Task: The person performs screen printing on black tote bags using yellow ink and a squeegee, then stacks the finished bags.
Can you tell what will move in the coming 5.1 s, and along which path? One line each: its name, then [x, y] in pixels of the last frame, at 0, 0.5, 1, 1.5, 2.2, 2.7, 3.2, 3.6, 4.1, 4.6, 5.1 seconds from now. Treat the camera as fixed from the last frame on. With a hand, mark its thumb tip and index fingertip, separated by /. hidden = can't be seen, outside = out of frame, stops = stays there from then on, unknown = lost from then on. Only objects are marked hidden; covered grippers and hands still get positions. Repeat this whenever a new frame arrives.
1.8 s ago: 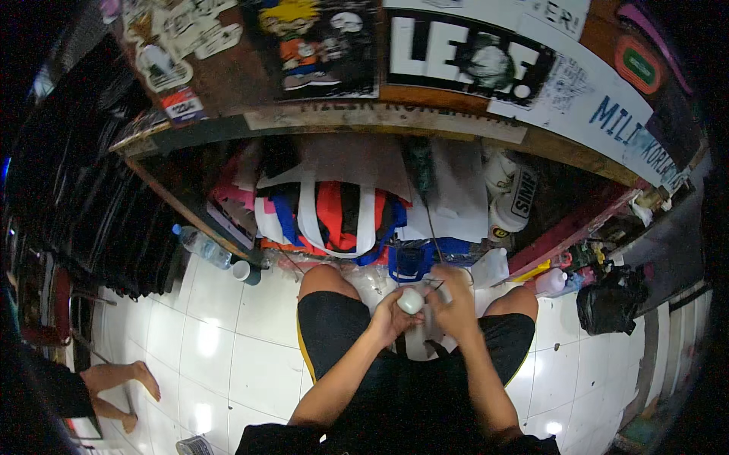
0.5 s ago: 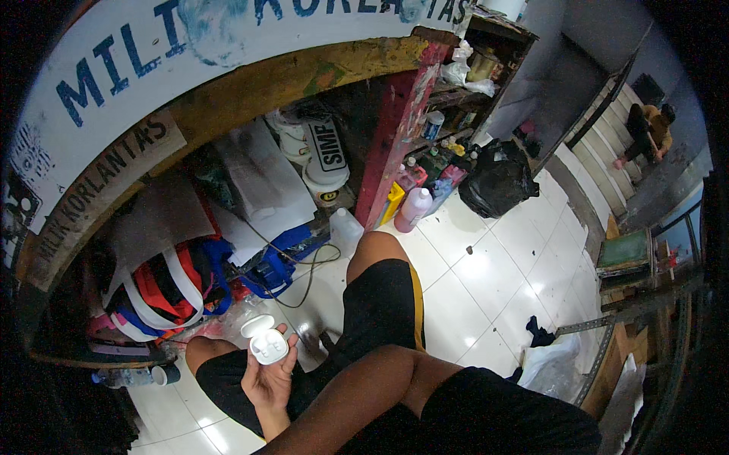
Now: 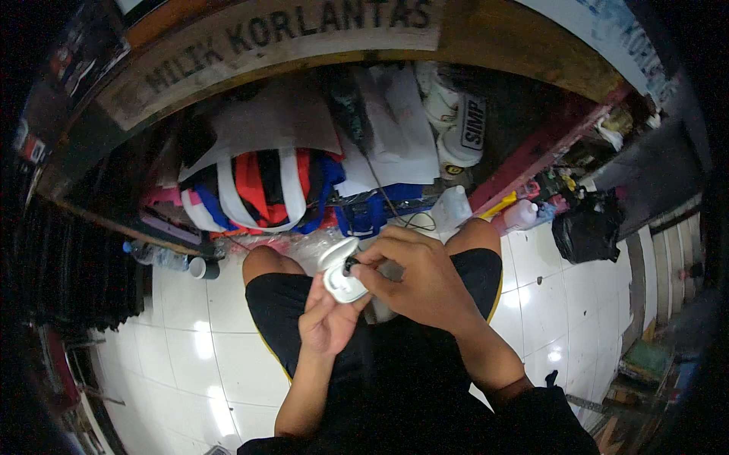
white earbud case: [342, 280] [347, 271] [353, 273] [358, 261] [246, 114] hidden hidden hidden hidden hidden hidden
left hand: [326, 297]/[335, 254] [314, 279]/[335, 247] [322, 274]/[346, 250] [342, 276]/[330, 242] [248, 128]/[240, 115] [302, 168]/[292, 159] [378, 308]/[372, 300] [292, 338]/[292, 329] unknown
right hand: [362, 273]/[367, 262] [371, 264]/[369, 217] [369, 292]/[356, 225] [370, 274]/[360, 244] [391, 278]/[389, 246] [403, 277]/[401, 254] [371, 281]/[364, 262] unknown

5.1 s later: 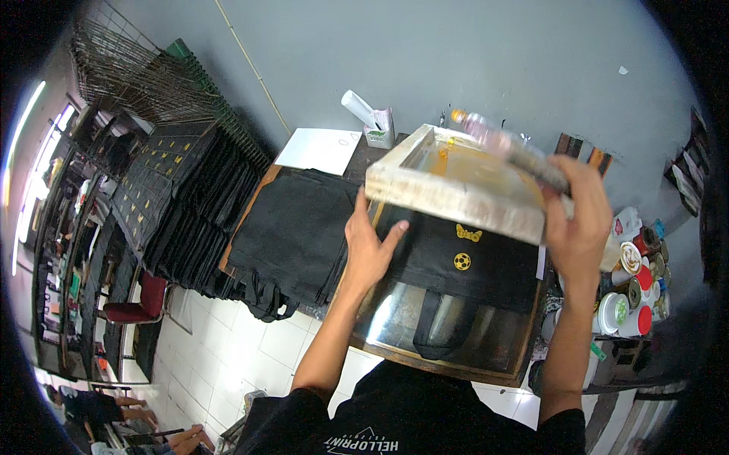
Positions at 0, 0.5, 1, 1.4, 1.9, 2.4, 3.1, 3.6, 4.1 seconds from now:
wooden screen printing frame: [465, 180] [520, 123] [544, 117] [514, 107] [500, 106] [486, 97] [486, 96] [481, 96] [472, 96]
ink-stained squeegee: [510, 150] [553, 57] [574, 52] [553, 43] [523, 34] [518, 18] [519, 20] [514, 14] [505, 13]
black tote bag: [465, 253] [353, 224] [302, 180] stops
black tote bag: [294, 231] [294, 231] [294, 231] [329, 233] [402, 232] [457, 235] [459, 236] [463, 234] [457, 236]
left hand: [403, 227]/[362, 191] [280, 227]/[281, 226] [293, 204]/[288, 204] [333, 254]/[323, 248] [404, 258]/[393, 258] [515, 259]/[502, 260] [522, 252]/[512, 255] [517, 241]/[510, 206] [520, 219]/[495, 177]
right hand: [554, 191]/[557, 160] [578, 82]/[581, 60] [588, 73]/[593, 55] [564, 59]/[565, 44] [553, 49]/[554, 36] [552, 34]/[547, 28] [556, 39]/[550, 38] [553, 33]/[550, 33] [544, 30]/[540, 30]

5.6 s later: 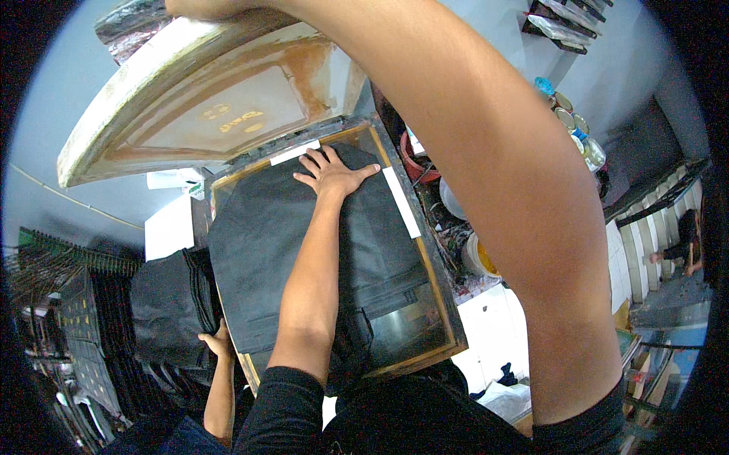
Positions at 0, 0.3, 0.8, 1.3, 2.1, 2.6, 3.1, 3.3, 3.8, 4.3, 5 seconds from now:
wooden screen printing frame: [222, 107] [236, 126] [314, 234] [311, 236] [308, 240] [308, 240] [308, 240] [308, 240] [272, 218] [253, 106] [235, 105]
ink-stained squeegee: [142, 25] [152, 56] [312, 294] [311, 303] [281, 166] [284, 216] [311, 313] [325, 311] [212, 211] [161, 71] [140, 60]
black tote bag: [310, 241] [325, 358] [325, 358] [325, 358] [325, 358] [325, 358] [325, 358] [325, 358] [325, 358] [288, 263] [172, 351]
left hand: [379, 172]/[322, 149] [317, 147]/[304, 136] [293, 351]/[307, 350] [298, 358]/[309, 348] [279, 335]/[292, 328] [270, 231]/[263, 219] [303, 331]/[292, 313] [309, 348]/[268, 312] [237, 290]/[201, 275] [222, 285]/[226, 287] [381, 222]/[364, 219]
right hand: outside [202, 37]/[215, 29] [335, 301]/[318, 289] [339, 307]/[323, 297] [287, 178]/[287, 160] [300, 221]/[301, 204] [337, 310]/[328, 299] [346, 319]/[335, 308] [271, 206]/[227, 181] [187, 29]/outside [188, 4]/outside

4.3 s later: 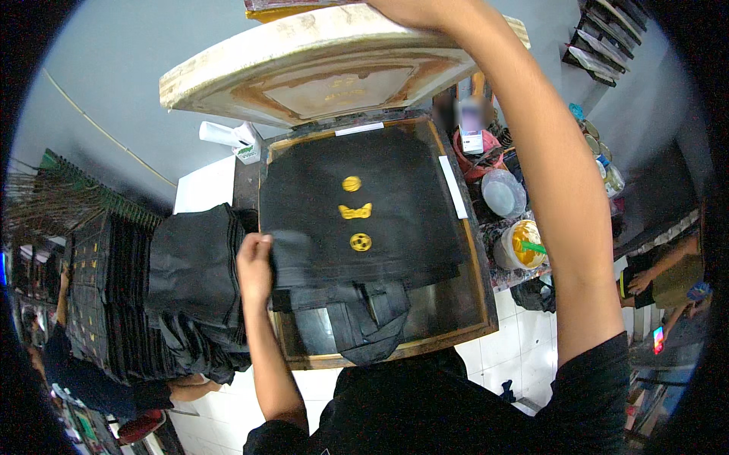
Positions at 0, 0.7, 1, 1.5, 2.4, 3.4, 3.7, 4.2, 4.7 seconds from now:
wooden screen printing frame: [342, 74] [321, 71] [322, 71] [301, 80] [313, 73] [363, 206] stops
ink-stained squeegee: [308, 6] outside outside outside outside [355, 277] [335, 209] [342, 131] [338, 163]
black tote bag: [355, 214] [221, 275] [221, 275] [221, 275] [221, 275] [221, 275] [221, 275] hidden hidden
black tote bag: hidden [349, 225] [351, 220] [354, 219] [363, 213] [372, 323] stops
left hand: [267, 238]/[269, 242] [431, 203]/[416, 199] [426, 197]/[416, 195] [404, 164]/[373, 136] [430, 159]/[379, 129] [351, 317]/[361, 310] [351, 320]/[362, 313] [349, 326]/[373, 319] [321, 173]/[316, 159]
right hand: outside outside outside outside outside [376, 279]/[372, 269] [353, 212]/[351, 204] [348, 135]/[348, 121] [359, 170]/[359, 154]

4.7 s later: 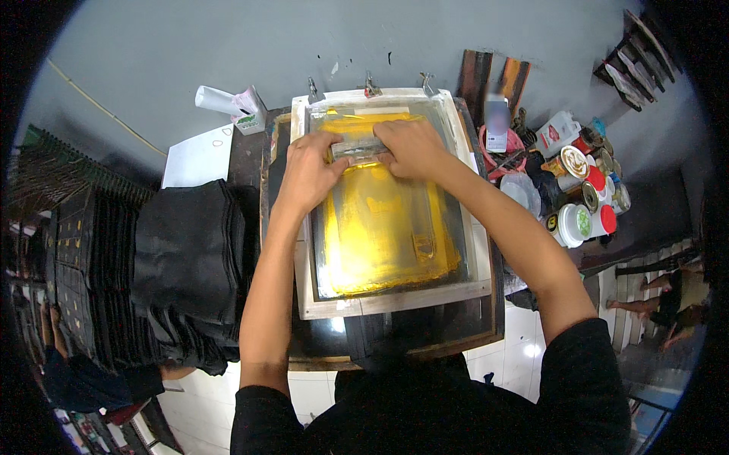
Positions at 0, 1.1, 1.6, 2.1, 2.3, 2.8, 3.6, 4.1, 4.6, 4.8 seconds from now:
wooden screen printing frame: [383, 202] [392, 198] [400, 83] [400, 45] [384, 37] [377, 40] [409, 57] [386, 196] stops
ink-stained squeegee: [362, 148] [403, 281] outside outside outside outside outside [392, 251] [399, 279] [400, 276]
black tote bag: [382, 330] [382, 330] [383, 206] [234, 242] stops
black tote bag: hidden hidden hidden [389, 211] [381, 210] [390, 200] [391, 327] stops
left hand: [343, 159]/[338, 141] [342, 317]/[281, 291] [297, 246]/[283, 251] [302, 205]/[278, 186] [431, 173]/[399, 136] [446, 155]/[406, 120] [422, 124]/[400, 106] [356, 311]/[360, 318] [346, 319]/[359, 317] [320, 292]/[336, 294]
right hand: [383, 157]/[385, 141] [428, 288]/[426, 276] [481, 0]/outside outside outside outside outside [410, 258]/[409, 243] [425, 289]/[415, 275] [425, 288]/[417, 276]

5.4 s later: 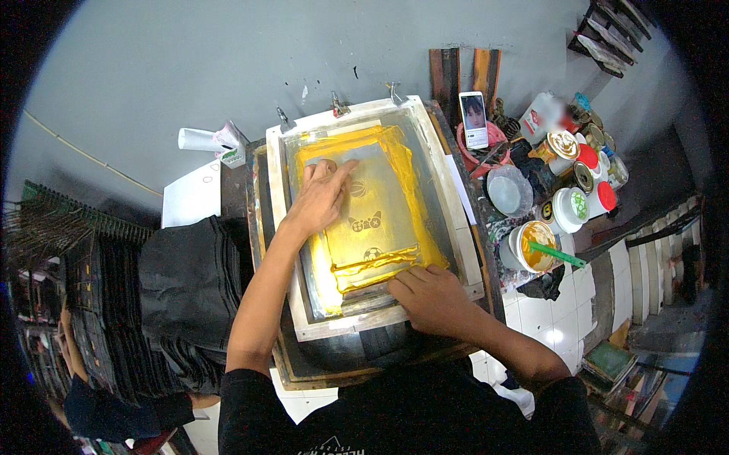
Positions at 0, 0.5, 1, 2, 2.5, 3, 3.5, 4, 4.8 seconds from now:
wooden screen printing frame: [364, 216] [364, 216] [364, 216] [361, 218] [361, 219] [361, 219] [365, 215] [333, 97] [316, 53]
ink-stained squeegee: [383, 292] [383, 293] [383, 293] [341, 142] [333, 168] [354, 267] [380, 296] [274, 15] hidden
black tote bag: [382, 340] [382, 340] [382, 340] [382, 340] [382, 340] [382, 340] [382, 340] [362, 226] [200, 285]
left hand: [338, 191]/[355, 159] [344, 194]/[359, 170] [343, 198]/[357, 170] [280, 292]/[280, 300] [315, 181]/[308, 165] [338, 284]/[331, 267] [339, 333]/[287, 307] [295, 277]/[264, 273] [166, 332]/[157, 327]
right hand: [409, 302]/[397, 289] [409, 302]/[397, 289] [405, 300]/[400, 292] [353, 142]/[348, 126] [356, 174]/[358, 157] [382, 268]/[385, 253] [397, 302]/[391, 291] outside outside

